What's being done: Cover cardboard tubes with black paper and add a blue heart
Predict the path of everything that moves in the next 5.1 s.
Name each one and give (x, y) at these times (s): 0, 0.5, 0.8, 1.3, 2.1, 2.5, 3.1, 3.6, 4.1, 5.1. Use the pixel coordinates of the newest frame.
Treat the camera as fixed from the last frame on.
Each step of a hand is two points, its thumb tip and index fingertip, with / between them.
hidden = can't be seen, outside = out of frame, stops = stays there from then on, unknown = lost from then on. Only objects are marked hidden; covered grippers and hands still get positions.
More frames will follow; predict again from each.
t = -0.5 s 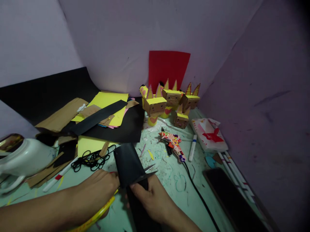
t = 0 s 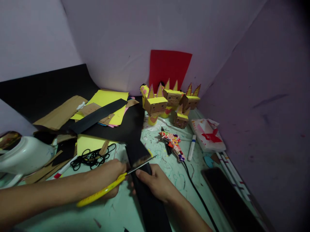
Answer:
scissors with red and yellow handles: (114, 163) (112, 140) (104, 130) (102, 138) stops
long black paper-covered tube: (150, 200) (159, 191) (159, 186) (175, 179) (134, 189) stops
short black paper-covered tube: (137, 153) (142, 157) (142, 157) (141, 159) (119, 163) (119, 161) (137, 151) (125, 159) (118, 161) (121, 160)
right hand: (132, 172)/(132, 182) (155, 174)/(139, 164) (167, 190)/(144, 170) (177, 147)/(166, 149) (120, 180)/(131, 161) (128, 167)/(131, 168) (153, 148)/(154, 164) (151, 151)/(147, 164) (146, 157)/(142, 164) (135, 164)/(139, 169)

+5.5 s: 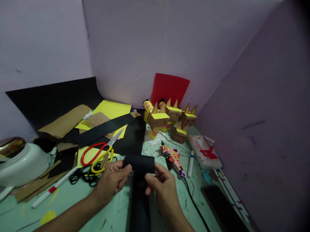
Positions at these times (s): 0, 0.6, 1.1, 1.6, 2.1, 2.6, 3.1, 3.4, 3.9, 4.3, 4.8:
short black paper-covered tube: (139, 164) (145, 166) (136, 177) (143, 178) (143, 186) (139, 184) (140, 178) (140, 182) (140, 190) (145, 175) (135, 175)
left hand: (133, 163)/(123, 176) (134, 176)/(127, 154) (138, 187)/(144, 168) (138, 183)/(145, 173) (138, 186)/(148, 180) (133, 186)/(144, 182) (144, 192)/(145, 166) (143, 188)/(145, 178) (144, 193)/(146, 187) (151, 193)/(150, 165) (137, 177)/(142, 178)
right hand: (145, 173)/(144, 164) (154, 166)/(149, 173) (142, 187)/(148, 159) (139, 185)/(144, 174) (139, 187)/(143, 180) (146, 216)/(139, 159) (136, 191)/(141, 167) (140, 186)/(138, 178) (142, 189)/(137, 186) (157, 179)/(154, 168) (142, 182)/(145, 165)

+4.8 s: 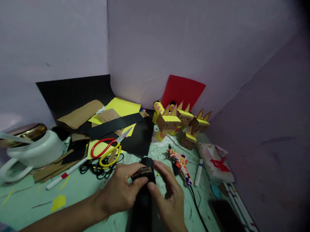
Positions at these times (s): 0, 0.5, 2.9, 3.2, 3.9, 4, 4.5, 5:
scissors with red and yellow handles: (113, 144) (113, 144) hidden (124, 178) (129, 184) (129, 184) (130, 182) (115, 144)
short black paper-covered tube: (143, 175) (149, 178) (165, 178) (161, 180) (161, 189) (161, 189) (160, 189) (159, 176)
right hand: (149, 183)/(153, 166) (152, 180)/(146, 173) (158, 177)/(155, 175) (155, 180)/(152, 175) (152, 187)/(149, 183) (152, 187)/(150, 181) (152, 186)/(152, 181) (161, 174)/(152, 166)

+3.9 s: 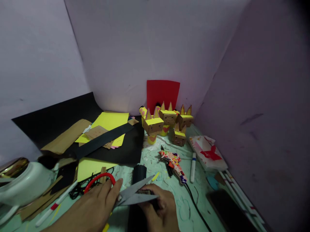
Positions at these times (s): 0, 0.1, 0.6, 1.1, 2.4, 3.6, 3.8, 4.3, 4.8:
scissors with red and yellow handles: (116, 199) (117, 199) (117, 197) (102, 161) (100, 160) stops
long black paper-covered tube: (137, 211) (137, 211) (137, 211) (137, 211) (137, 211) (137, 211) (135, 216) (149, 206) (141, 193)
short black paper-covered tube: (149, 197) (149, 196) (150, 196) (144, 183) (140, 183) (123, 150) (121, 148) (127, 142) (132, 171)
left hand: (93, 200)/(120, 182) (93, 200)/(119, 182) (98, 198)/(120, 185) (103, 162)/(105, 157) (143, 194)/(149, 175) unknown
right hand: (139, 196)/(137, 193) (139, 197)/(139, 191) (141, 195)/(141, 190) (144, 180)/(139, 174) (144, 189)/(145, 179) (137, 185)/(149, 169) (130, 202)/(149, 170) (149, 187)/(149, 170) (150, 171)/(144, 166)

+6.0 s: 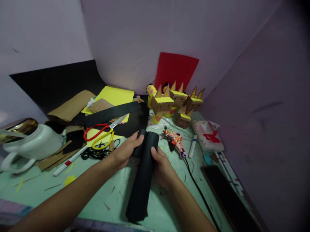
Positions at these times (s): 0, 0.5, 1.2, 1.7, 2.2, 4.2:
long black paper-covered tube: (143, 177) (141, 180) (138, 177) (158, 152) (141, 174) (152, 159)
short black paper-covered tube: (139, 143) (138, 146) (140, 143) (146, 153) (160, 183) (179, 180)
left hand: (148, 134)/(149, 132) (147, 138)/(148, 137) (151, 153)/(144, 134) (142, 161)/(157, 136) (150, 182)/(168, 172) (138, 173)/(138, 177)
right hand: (150, 147)/(146, 142) (147, 148)/(145, 145) (149, 149)/(147, 140) (173, 157)/(177, 143) (166, 201)/(164, 161) (190, 183)/(186, 163)

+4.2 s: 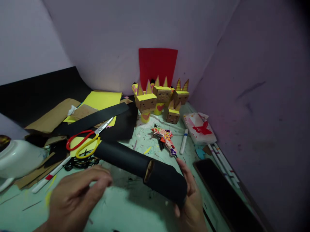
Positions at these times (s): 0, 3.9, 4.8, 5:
long black paper-covered tube: (133, 162) (131, 144) (116, 150) (120, 151)
short black paper-covered tube: (165, 181) (154, 166) (126, 166) (125, 166)
white marker with blue band: (184, 142) (94, 140) (117, 177) (116, 177)
left hand: (110, 181)/(113, 184) (96, 140)/(99, 146) (109, 169)/(121, 155) (110, 171)/(124, 159)
right hand: (172, 183)/(175, 160) (161, 168)/(162, 157) (137, 165)/(139, 152) (137, 169)/(139, 152)

